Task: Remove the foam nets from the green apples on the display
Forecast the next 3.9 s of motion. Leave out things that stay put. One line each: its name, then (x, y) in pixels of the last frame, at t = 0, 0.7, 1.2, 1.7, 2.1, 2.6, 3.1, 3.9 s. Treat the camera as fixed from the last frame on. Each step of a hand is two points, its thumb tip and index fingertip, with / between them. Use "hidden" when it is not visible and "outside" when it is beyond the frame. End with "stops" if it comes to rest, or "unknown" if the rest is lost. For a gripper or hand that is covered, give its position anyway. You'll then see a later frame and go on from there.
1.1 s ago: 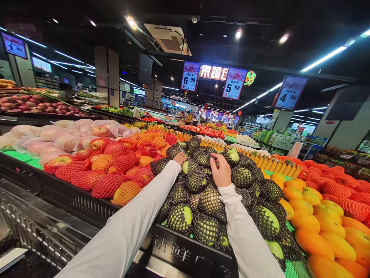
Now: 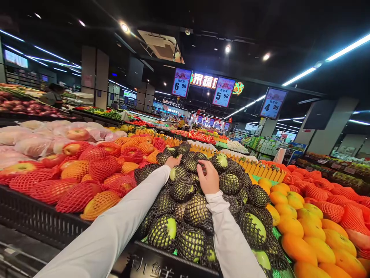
green apple: hidden hidden hidden (177, 152) (175, 146) (200, 170) (192, 172) (192, 173)
right hand: (199, 165)/(197, 163) (198, 166)/(196, 165) (211, 163)/(211, 160) (210, 162)/(210, 160) (207, 163)/(208, 161) (211, 162)/(212, 158) (191, 171)/(194, 162) (188, 173)/(196, 165)

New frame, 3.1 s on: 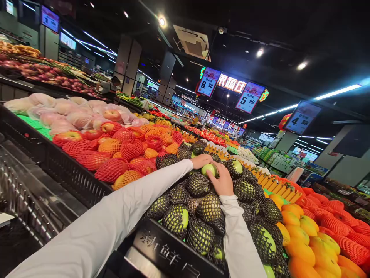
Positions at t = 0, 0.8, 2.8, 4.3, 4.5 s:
left hand: (212, 160)/(212, 165) outside unknown
right hand: (209, 170)/(211, 162) (206, 171)/(212, 165) (223, 164)/(228, 158) (234, 168)/(227, 167) (233, 170)/(228, 164)

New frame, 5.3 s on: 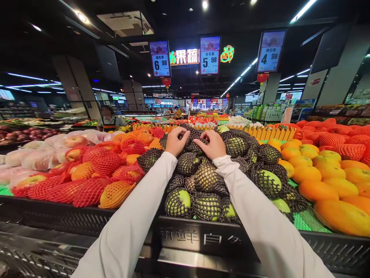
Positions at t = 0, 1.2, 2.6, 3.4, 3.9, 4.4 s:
right hand: (194, 139)/(201, 141) (198, 134)/(205, 135) (207, 144)/(202, 141) (206, 135)/(199, 141) (201, 137)/(200, 138) (194, 144)/(197, 139)

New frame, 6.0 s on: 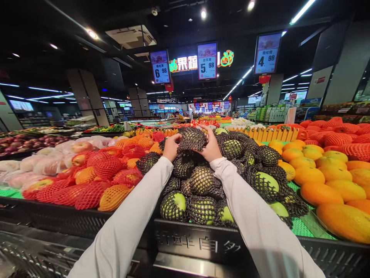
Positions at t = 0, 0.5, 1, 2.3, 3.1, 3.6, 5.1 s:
green apple: (191, 141) (191, 143) (190, 140) (146, 135) hidden hidden hidden
black foam net: (191, 139) (191, 143) (192, 138) (147, 134) hidden hidden hidden
right hand: (188, 148)/(199, 127) (190, 153)/(197, 127) (192, 143)/(196, 124) (184, 157)/(186, 157) (184, 156)/(189, 157) (188, 150)/(191, 148) (200, 140)/(201, 141)

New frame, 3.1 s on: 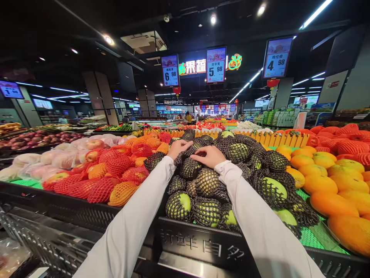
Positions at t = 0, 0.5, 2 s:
right hand: (191, 157)/(195, 158) (195, 152)/(197, 150) (207, 142)/(208, 143)

